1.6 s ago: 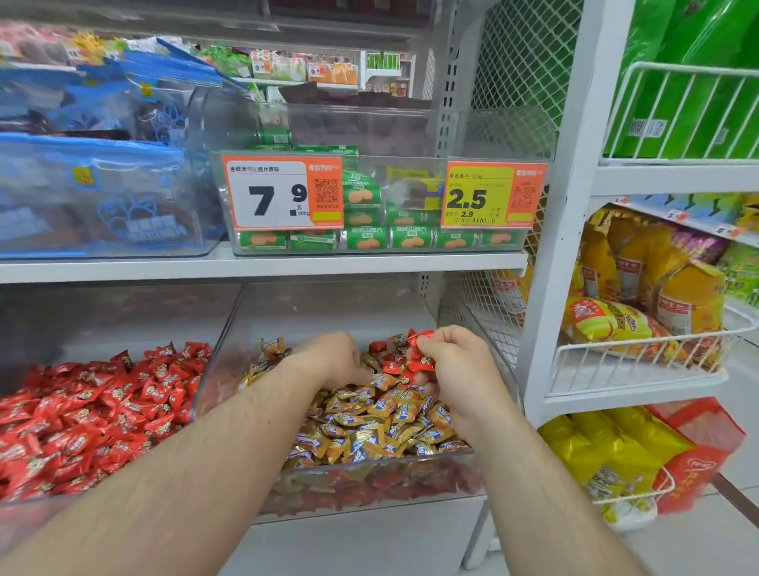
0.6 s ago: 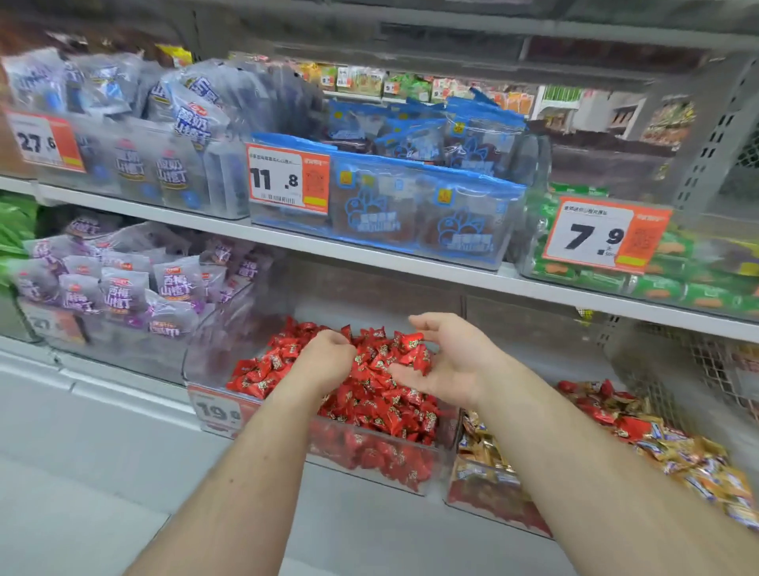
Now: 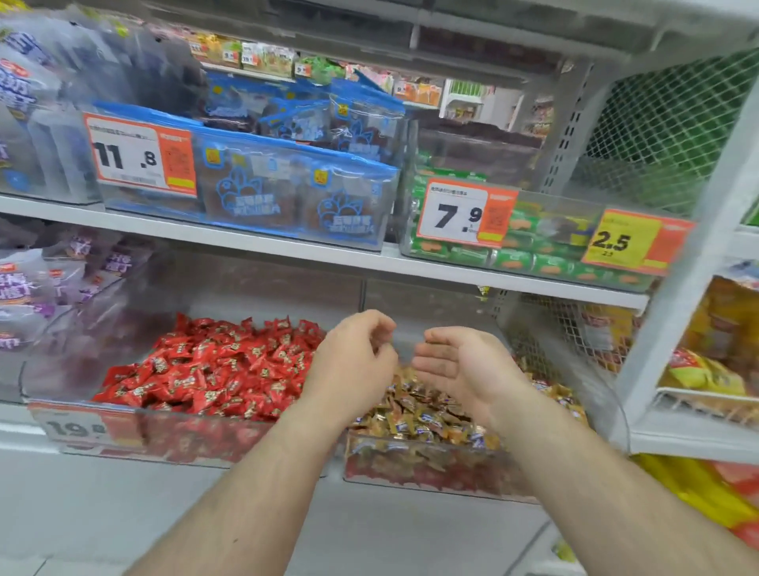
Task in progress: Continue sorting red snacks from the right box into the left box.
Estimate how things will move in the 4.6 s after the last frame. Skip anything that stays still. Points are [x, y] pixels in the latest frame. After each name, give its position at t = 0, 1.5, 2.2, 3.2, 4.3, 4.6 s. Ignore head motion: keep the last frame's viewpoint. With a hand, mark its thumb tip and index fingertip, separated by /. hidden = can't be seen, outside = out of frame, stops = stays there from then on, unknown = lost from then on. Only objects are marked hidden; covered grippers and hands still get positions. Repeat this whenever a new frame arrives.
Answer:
bunch of red wrapped candies: hidden hidden hidden hidden [490, 395] [532, 383]
left hand: [382, 345]/[395, 329] [423, 359]/[428, 330] [476, 402]/[475, 374] [462, 384]/[456, 366] [464, 393]/[446, 390] [454, 368]/[434, 377]
right hand: [428, 336]/[421, 340] [437, 326]/[430, 369] [519, 376]/[515, 387] [505, 357]/[485, 345] [516, 394]/[479, 387] [540, 378]/[519, 369]

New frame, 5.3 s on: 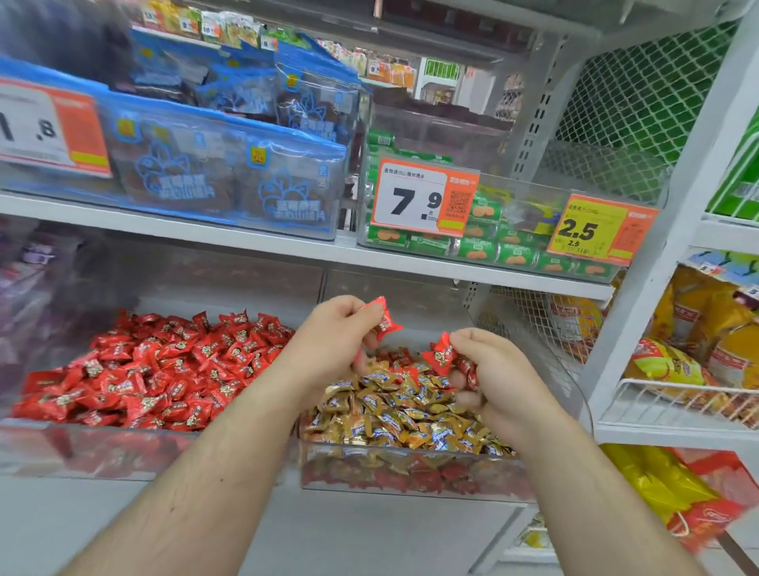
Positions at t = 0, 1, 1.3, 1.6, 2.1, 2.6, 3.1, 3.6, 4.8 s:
left hand: [380, 298]/[374, 331] [201, 309]/[212, 308] [347, 332]/[351, 322] [393, 343]/[394, 333] [399, 348]/[407, 335] [391, 344]/[398, 332] [388, 350]/[403, 336] [391, 389]/[416, 367] [394, 348]/[396, 336]
right hand: [448, 340]/[446, 352] [279, 301]/[261, 318] [394, 311]/[377, 331] [463, 317]/[450, 337] [418, 340]/[427, 352] [405, 336]/[421, 337] [416, 305]/[411, 359] [490, 357]/[484, 367] [441, 385]/[440, 383]

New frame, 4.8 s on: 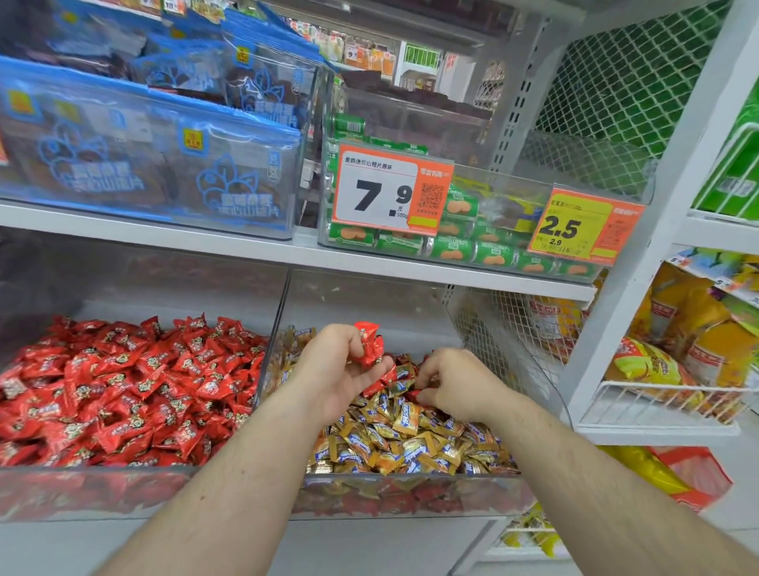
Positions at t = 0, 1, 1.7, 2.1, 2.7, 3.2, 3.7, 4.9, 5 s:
bunch of red wrapped candies: [371, 352] [383, 378] [312, 343] [159, 353] hidden hidden hidden hidden hidden
bunch of red wrapped candies: hidden hidden [391, 370] [246, 327] hidden hidden hidden hidden hidden
left hand: [362, 357]/[365, 344] [387, 384]/[374, 359] [298, 326]/[333, 319] [155, 346]/[172, 322] [135, 333]/[146, 317] [339, 360]/[356, 340] [345, 345]/[348, 321] [352, 381]/[384, 383] [362, 391]/[385, 382]
right hand: [416, 393]/[415, 390] [425, 366]/[442, 371] [383, 356]/[361, 348] [215, 306]/[214, 313] [222, 317]/[215, 338] [407, 340]/[398, 351] [367, 325]/[367, 335] [445, 351]/[410, 385] [454, 363]/[427, 383]

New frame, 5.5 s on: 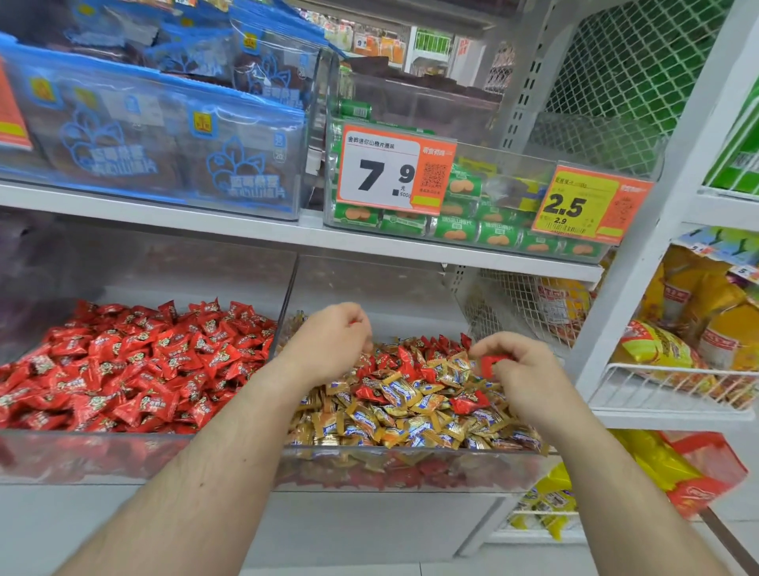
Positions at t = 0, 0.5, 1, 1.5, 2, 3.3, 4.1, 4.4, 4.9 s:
bunch of red wrapped candies: [490, 366] [475, 396] [453, 350] [453, 366] [500, 343] [212, 329] hidden hidden hidden
left hand: [358, 325]/[371, 339] [390, 398]/[367, 393] [344, 341]/[373, 336] [355, 372]/[385, 361] [350, 371]/[381, 360] [160, 333]/[157, 335] [107, 358]/[155, 346] [223, 331]/[258, 326] [379, 362]/[389, 344]
right hand: [496, 368]/[470, 359] [453, 408]/[464, 404] [462, 353]/[427, 341] [433, 377]/[445, 369] [469, 350]/[485, 347] [187, 289]/[187, 306] [157, 319]/[190, 335] [279, 309]/[270, 318] [460, 307]/[453, 324]

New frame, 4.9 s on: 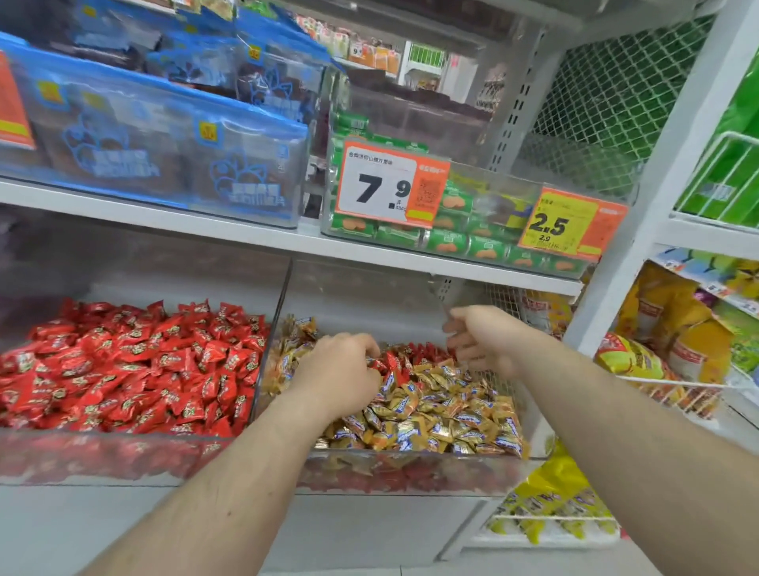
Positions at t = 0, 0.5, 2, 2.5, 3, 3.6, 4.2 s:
bunch of red wrapped candies: hidden hidden hidden hidden [346, 346] [368, 364] [262, 300]
bunch of red wrapped candies: hidden hidden hidden hidden hidden [448, 440] [328, 346]
left hand: [369, 367]/[379, 350] [362, 348]/[369, 338] [381, 379]/[388, 353] [384, 372]/[382, 385] [349, 354]/[357, 353] [375, 367]/[366, 369] [259, 280]/[267, 291]
right hand: [448, 316]/[441, 333] [396, 323]/[411, 335] [452, 342]/[460, 371] [430, 375]/[435, 396] [461, 349]/[469, 374] [432, 467]/[438, 436] [311, 313]/[320, 348]

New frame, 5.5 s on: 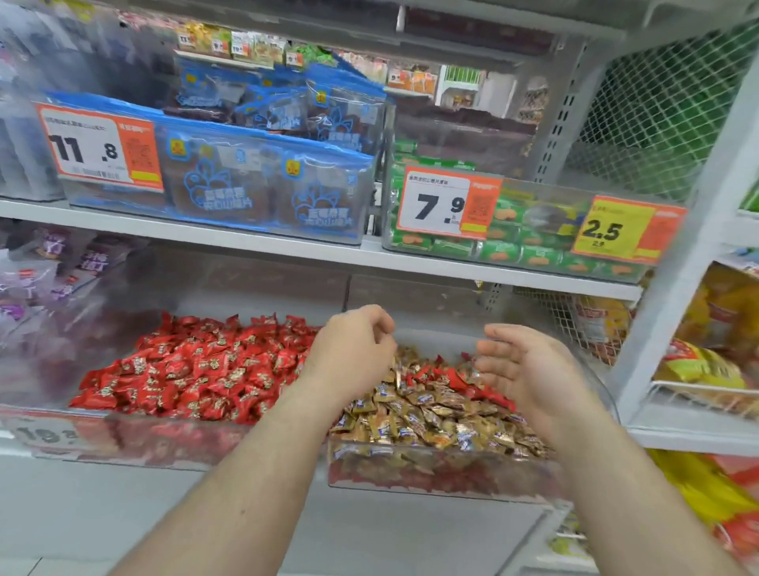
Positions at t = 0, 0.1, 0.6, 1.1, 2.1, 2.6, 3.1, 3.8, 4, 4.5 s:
bunch of red wrapped candies: hidden hidden [500, 390] [533, 366] [470, 394] [479, 345] [303, 347] hidden hidden hidden
bunch of red wrapped candies: hidden hidden hidden hidden [455, 373] [428, 327] [248, 339] hidden hidden hidden
left hand: [383, 334]/[395, 331] [406, 338]/[420, 336] [424, 370]/[433, 366] [439, 338]/[439, 347] [462, 386]/[464, 381] [435, 319]/[438, 328] [239, 345]/[246, 336] [221, 354]/[243, 337] [276, 334]/[298, 322] [418, 358]/[437, 351]
right hand: [489, 331]/[480, 334] [511, 347]/[502, 348] [501, 402]/[474, 372] [516, 364]/[503, 365] [475, 401]/[458, 389] [478, 326]/[469, 346] [295, 329]/[281, 345] [272, 302]/[273, 329] [322, 300]/[306, 319] [502, 322]/[490, 343]

